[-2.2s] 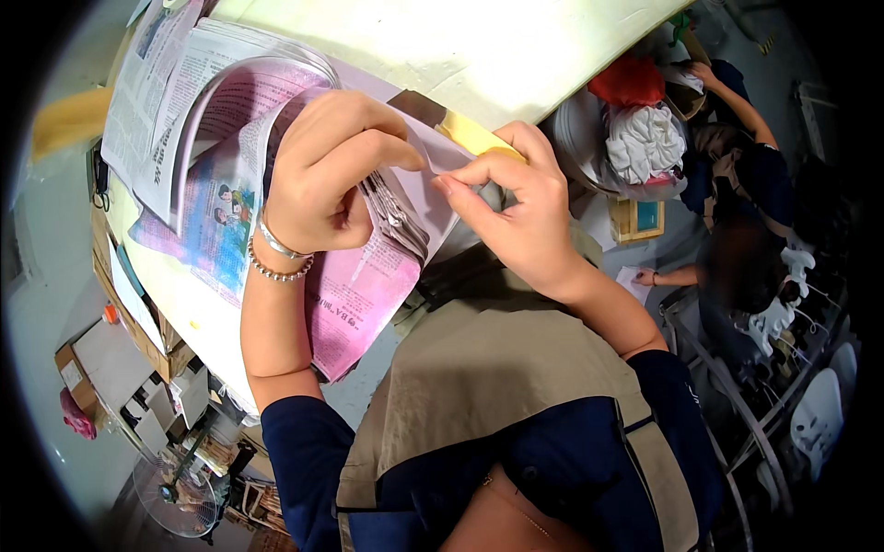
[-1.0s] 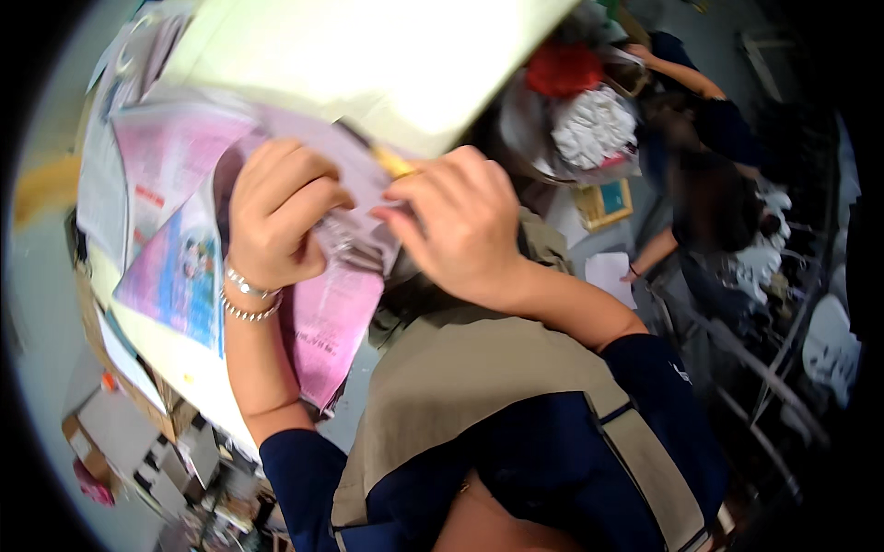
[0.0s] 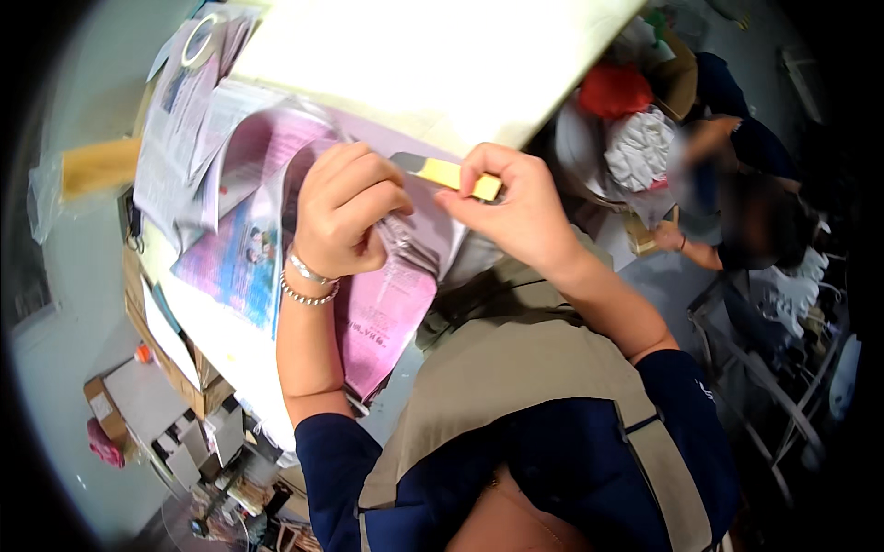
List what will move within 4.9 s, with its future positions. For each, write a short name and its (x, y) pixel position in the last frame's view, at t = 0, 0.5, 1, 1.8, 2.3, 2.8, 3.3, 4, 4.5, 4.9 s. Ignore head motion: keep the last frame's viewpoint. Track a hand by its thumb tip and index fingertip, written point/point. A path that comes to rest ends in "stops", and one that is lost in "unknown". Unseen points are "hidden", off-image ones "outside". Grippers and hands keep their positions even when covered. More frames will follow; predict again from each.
yellow-handled blade: (445, 172) (442, 174) (437, 171) (476, 143) (509, 152) (495, 164) (495, 179) (457, 245) (421, 328) (425, 363)
stack of pink newspaper sheets: (376, 279) (372, 285) (368, 287) (372, 285) (379, 281) (381, 279) (380, 277) (383, 274) (348, 297) (354, 296)
left hand: (380, 219)/(392, 208) (374, 225)/(389, 218) (371, 228)/(387, 218) (393, 229)/(412, 201) (394, 224)/(432, 187) (415, 241)/(436, 181) (411, 220)/(443, 184) (420, 229)/(410, 197) (351, 161)/(373, 174) (374, 167)/(366, 171)
right hand: (440, 197)/(463, 195) (425, 216)/(466, 197) (439, 211)/(452, 205) (478, 172)/(474, 156) (524, 124)/(516, 128) (488, 143)/(489, 148) (491, 157)/(493, 161) (459, 224)/(456, 218) (421, 314)/(425, 316) (430, 348)/(429, 347)

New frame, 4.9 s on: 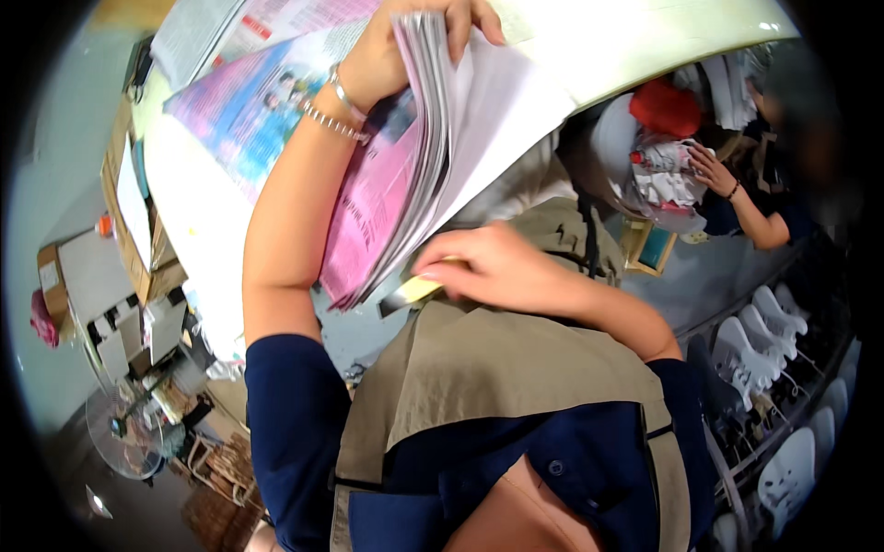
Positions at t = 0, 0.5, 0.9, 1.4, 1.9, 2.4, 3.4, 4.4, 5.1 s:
yellow-handled blade: (418, 287) (609, 140) (599, 133) (593, 138) (597, 125) (559, 111) (518, 162) (542, 224) (585, 142)
stack of pink newspaper sheets: (380, 172) (421, 161) (421, 165) (417, 167) (418, 166) (430, 160) (436, 159) (411, 163) (442, 163)
left hand: (477, 38)/(450, 49) (461, 103)/(473, 87) (447, 112)/(471, 101) (473, 143)/(456, 104) (476, 139)/(459, 106) (479, 134)/(469, 105) (479, 134)/(472, 99) (490, 84)/(460, 76) (497, 135)/(454, 98)
right hand: (432, 271)/(427, 270) (642, 148)/(629, 137) (632, 143)/(622, 131) (622, 144)/(615, 133) (628, 115)/(614, 113) (564, 89)/(563, 99) (527, 145)/(523, 146) (567, 212)/(554, 210) (611, 153)/(604, 141)

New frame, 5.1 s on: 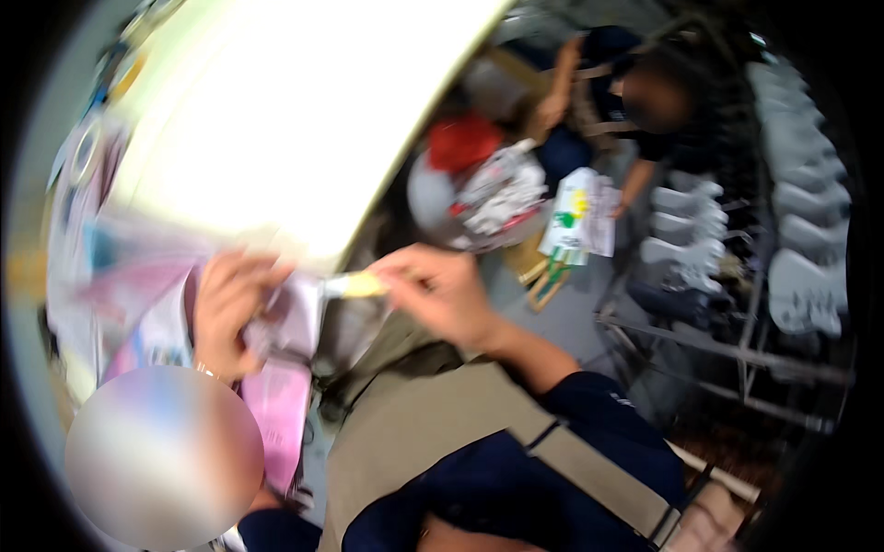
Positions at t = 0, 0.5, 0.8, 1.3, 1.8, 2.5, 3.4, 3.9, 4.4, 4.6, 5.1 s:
yellow-handled blade: (359, 284) (355, 276) (367, 272) (374, 264) (372, 241) (351, 230) (334, 325) (323, 469) (396, 250) (383, 270) (361, 290)
stack of pink newspaper sheets: (269, 379) (263, 381) (262, 383) (261, 384) (260, 380) (264, 375) (256, 377) (242, 386) (257, 378) (261, 381) (262, 387)
left hand: (285, 343)/(253, 319) (284, 351)/(257, 327) (267, 330)/(262, 322) (277, 321)/(268, 318) (288, 334)/(271, 315) (290, 331)/(276, 307) (266, 295)/(259, 293) (223, 286)/(239, 272) (261, 314)/(272, 283) (267, 322)/(274, 300) (268, 325)/(268, 311)
right hand: (384, 277)/(375, 270) (374, 270)/(365, 264) (386, 264)/(377, 259) (394, 253)/(384, 246) (391, 224)/(382, 220) (344, 209)/(351, 211) (329, 314)/(337, 313) (319, 457)/(324, 450) (416, 248)/(410, 243) (405, 266)/(400, 257) (382, 289)/(378, 277)

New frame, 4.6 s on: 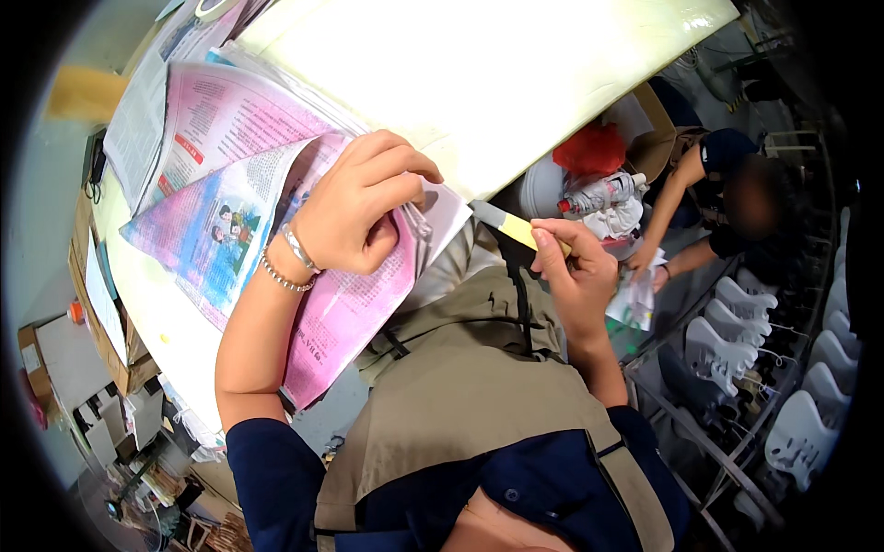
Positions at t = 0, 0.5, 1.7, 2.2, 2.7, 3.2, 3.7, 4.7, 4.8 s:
yellow-handled blade: (515, 228) (494, 236) (506, 231) (515, 222) (522, 184) (502, 169) (501, 186) (420, 342) (437, 325)
left hand: (381, 225)/(404, 206) (379, 228)/(390, 215) (384, 218)/(397, 208) (384, 219)/(393, 210) (382, 217)/(397, 209) (381, 213)/(410, 203) (382, 213)/(413, 201) (392, 184)/(378, 173) (392, 191)/(378, 178)
right hand: (539, 233)/(537, 223) (514, 244)/(516, 232) (526, 235)/(524, 226) (539, 224)/(536, 214) (539, 164)/(538, 168) (505, 144)/(511, 152) (505, 164)/(506, 172) (423, 335)/(422, 334) (453, 311)/(451, 313)

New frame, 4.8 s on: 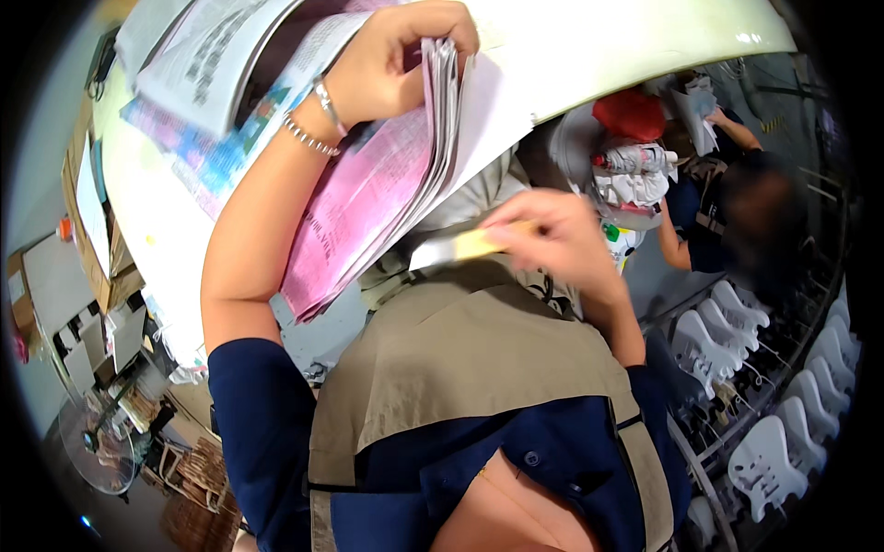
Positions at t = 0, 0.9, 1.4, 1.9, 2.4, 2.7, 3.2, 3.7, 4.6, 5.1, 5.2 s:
yellow-handled blade: (470, 244) (574, 138) (584, 128) (582, 95) (557, 106) (510, 145) (331, 321) (595, 138) (584, 123) stops
stack of pink newspaper sheets: (376, 168) (400, 164) (399, 165) (395, 170) (395, 169) (385, 166) (351, 169) (389, 168) (396, 162) stops
left hand: (466, 74)/(444, 64) (482, 148)/(444, 103) (481, 158)/(442, 104) (462, 124)/(454, 99) (446, 117)/(455, 98) (481, 107)/(452, 86) (438, 20)/(430, 47) (469, 114)/(461, 94) (469, 133)/(449, 98) stops
right hand: (491, 231)/(486, 234) (596, 145)/(591, 137) (612, 136)/(604, 124) (599, 71)/(584, 81) (564, 84)/(555, 94) (514, 130)/(510, 138) (335, 317)/(334, 311) (625, 147)/(613, 135) (609, 128)/(599, 118) stops

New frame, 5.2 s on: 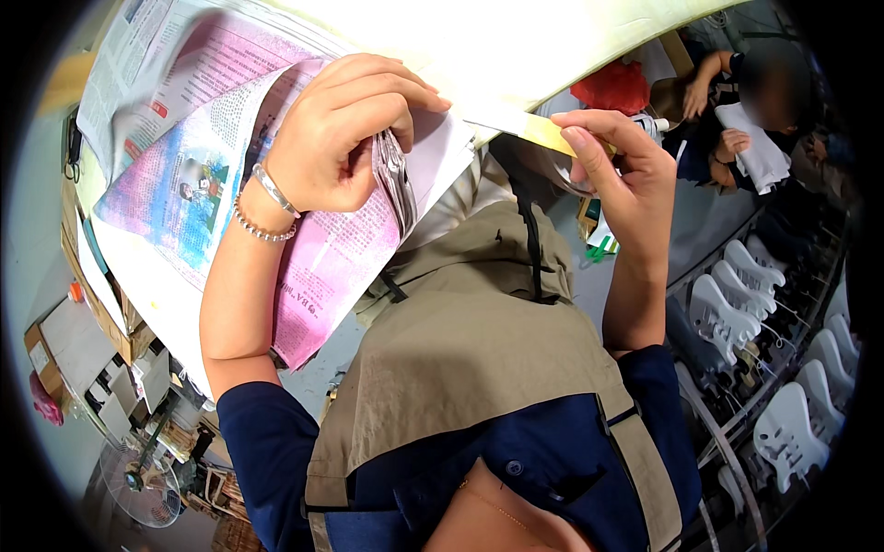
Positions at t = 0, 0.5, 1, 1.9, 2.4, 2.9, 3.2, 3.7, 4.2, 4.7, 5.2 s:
yellow-handled blade: (536, 130) (536, 136) (530, 139) (479, 119) (471, 137) (429, 194) (374, 285) (471, 262) (534, 170) (527, 174) (526, 151)
stack of pink newspaper sheets: (334, 228) (334, 228) (335, 230) (343, 230) (346, 222) (313, 220) (310, 238) (320, 232) (332, 234) (333, 237) (349, 232)
left hand: (404, 183)/(378, 142) (413, 189)/(381, 142) (405, 233)/(379, 147) (384, 166)/(385, 143) (373, 159)/(386, 141) (394, 108)/(379, 100) (377, 52)/(371, 78) (391, 129)/(384, 121) (348, 158)/(376, 146) (400, 244)/(371, 153) (398, 211)/(353, 149)
right hand: (567, 130)/(559, 121) (562, 138)/(553, 122) (559, 147)/(555, 128) (478, 100)/(475, 107) (467, 126)/(464, 127) (431, 178)/(429, 186) (379, 275)/(375, 277) (495, 248)/(483, 242) (563, 174)/(555, 160) (561, 186)/(552, 167) (551, 166)/(536, 141)

